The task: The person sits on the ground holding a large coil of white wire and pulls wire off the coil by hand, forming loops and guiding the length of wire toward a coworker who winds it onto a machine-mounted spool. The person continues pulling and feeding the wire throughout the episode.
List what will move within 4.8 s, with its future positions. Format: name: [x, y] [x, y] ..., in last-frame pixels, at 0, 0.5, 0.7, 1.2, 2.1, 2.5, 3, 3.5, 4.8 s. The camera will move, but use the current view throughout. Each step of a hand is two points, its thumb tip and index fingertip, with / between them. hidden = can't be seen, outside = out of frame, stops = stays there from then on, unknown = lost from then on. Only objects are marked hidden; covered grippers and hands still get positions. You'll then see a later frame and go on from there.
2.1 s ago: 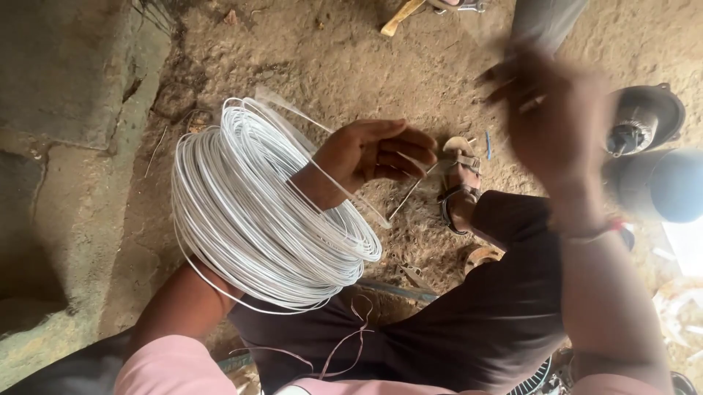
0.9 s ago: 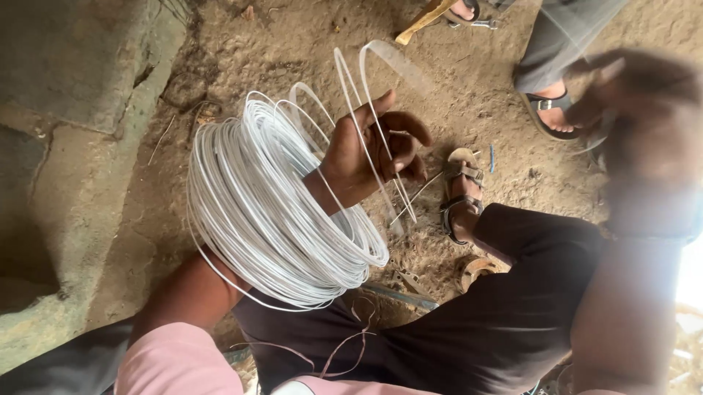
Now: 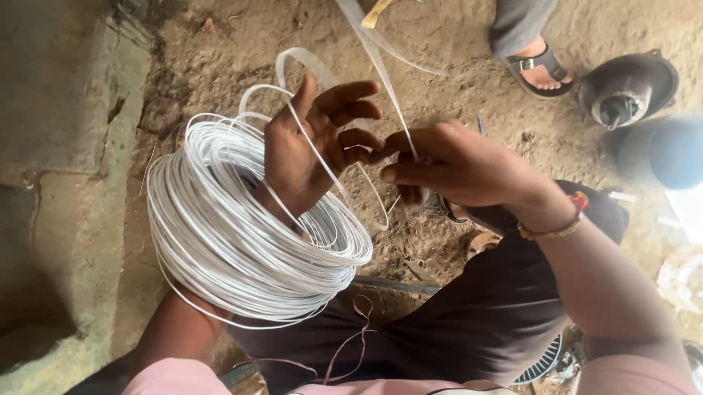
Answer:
large coil of white wire: [253, 225] [255, 231] [259, 237] [253, 241] [257, 248] [289, 223] [280, 226] [294, 241] [270, 227]
left hand: [301, 76]/[371, 91] [314, 90]/[361, 134] [317, 90]/[362, 121] [339, 99]/[386, 128] [324, 117]/[368, 198] [310, 116]/[340, 209] [337, 107]/[359, 134] [372, 110]/[406, 142] [372, 107]/[397, 129]
right hand: [399, 170]/[390, 168] [631, 72]/[640, 39] [406, 163]/[384, 141] [550, 44]/[532, 40] [388, 92]/[430, 21] [514, 100]/[439, 121] [418, 141]/[442, 82] outside [465, 116]/[451, 83]

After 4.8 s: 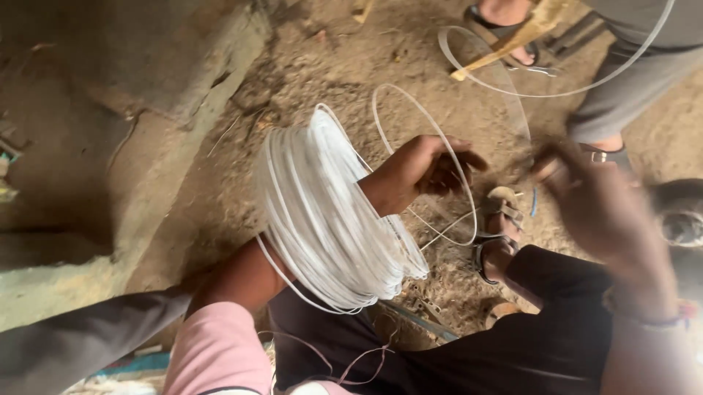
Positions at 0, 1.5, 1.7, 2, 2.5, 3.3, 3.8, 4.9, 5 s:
large coil of white wire: [332, 214] [323, 208] [319, 209] [322, 204] [326, 219] [342, 207] [352, 195] [355, 208] [364, 205]
left hand: [462, 142]/[478, 168] [440, 118]/[442, 129] [420, 113]/[420, 115] [381, 79]/[383, 54] [446, 124]/[419, 63] [441, 184]/[475, 149] [413, 112]/[445, 141] [497, 141]/[499, 141] [509, 139]/[513, 133]
right hand: [543, 178]/[538, 146] [628, 146]/[651, 126] unknown

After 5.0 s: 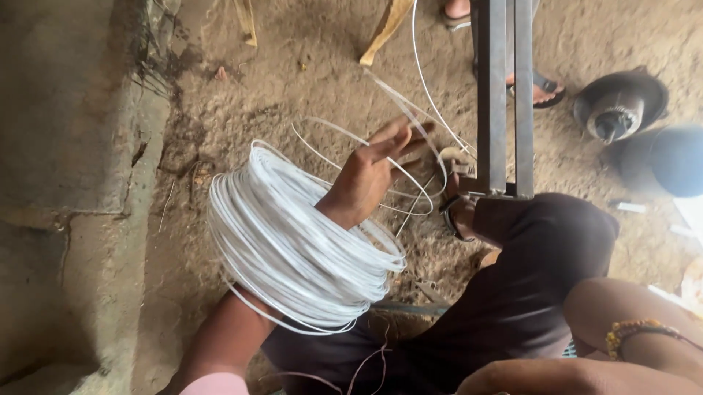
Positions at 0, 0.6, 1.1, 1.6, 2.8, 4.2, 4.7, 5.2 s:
large coil of white wire: [299, 241] [316, 231] [297, 257] [267, 254] [284, 223] [290, 241] [277, 243] [269, 243]
left hand: [401, 130]/[414, 116] [411, 122]/[422, 122] [354, 131]/[370, 124] [292, 136]/[309, 125] [320, 151]/[317, 126] [341, 156]/[352, 152] [349, 122]/[360, 122] [329, 123]/[339, 122]
right hand: [449, 357]/[420, 346] [413, 317]/[391, 273] [415, 142]/[421, 76] [407, 180]/[408, 124] [393, 167]/[395, 169] [593, 43]/outside unknown

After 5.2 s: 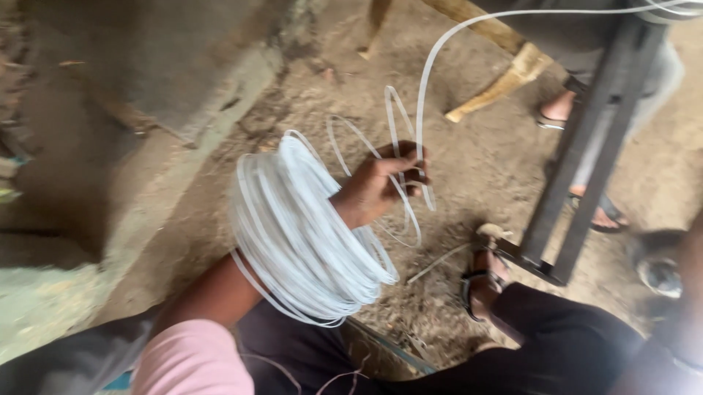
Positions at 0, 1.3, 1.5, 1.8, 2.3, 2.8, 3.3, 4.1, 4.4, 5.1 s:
left hand: [415, 154]/[423, 158] [408, 152]/[417, 167] [406, 155]/[415, 167] [404, 157]/[413, 165] stops

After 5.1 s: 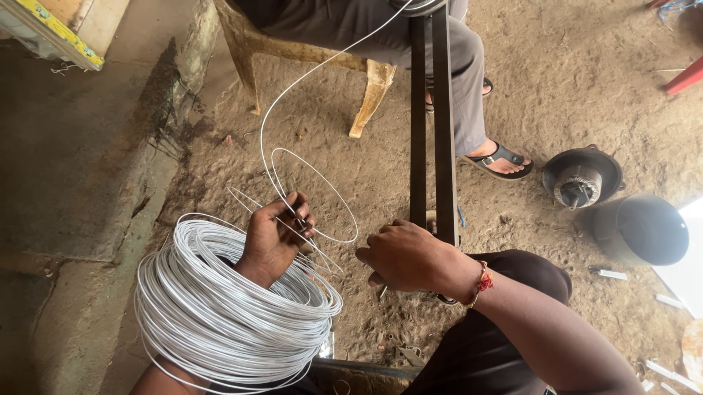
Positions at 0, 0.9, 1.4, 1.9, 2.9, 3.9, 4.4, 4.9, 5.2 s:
large coil of white wire: [234, 307] [234, 309] [235, 310] [238, 306] [238, 305] [236, 308] [236, 304] [242, 298] [257, 286]
left hand: [289, 194]/[301, 201] [290, 195]/[303, 200] [290, 196]/[302, 201] [292, 194]/[304, 199] [291, 193]/[304, 198] [293, 195]/[304, 200] [294, 193]/[305, 199] [274, 171]/[286, 175] [261, 143]/[272, 145]
right hand: [370, 285]/[375, 260] [370, 286]/[376, 262] [369, 286]/[374, 261] [373, 285]/[374, 259] [379, 252]/[380, 247] [390, 233]/[393, 237] [377, 253]/[353, 225] [340, 258]/[315, 218] [329, 211]/[332, 110]

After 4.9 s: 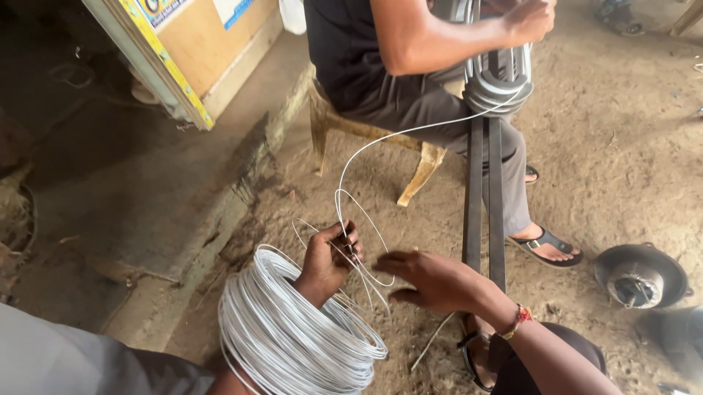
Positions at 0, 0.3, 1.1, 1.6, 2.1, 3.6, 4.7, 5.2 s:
large coil of white wire: [297, 326] [308, 320] [337, 307] [346, 305] [332, 302] [317, 294] [318, 301] [317, 304]
left hand: [341, 223]/[351, 227] [335, 199]/[343, 202] [383, 196]/[389, 200] [386, 192]/[396, 199] [369, 185]/[378, 193] [386, 215]/[392, 210] [381, 212]/[385, 214] [376, 212]/[379, 214]
right hand: [389, 301]/[372, 264] [388, 255]/[403, 180] [388, 218]/[411, 172] [385, 227]/[386, 205] [385, 249]/[384, 201] [399, 222]/[389, 202] [387, 228]/[383, 209] [384, 239]/[383, 201]

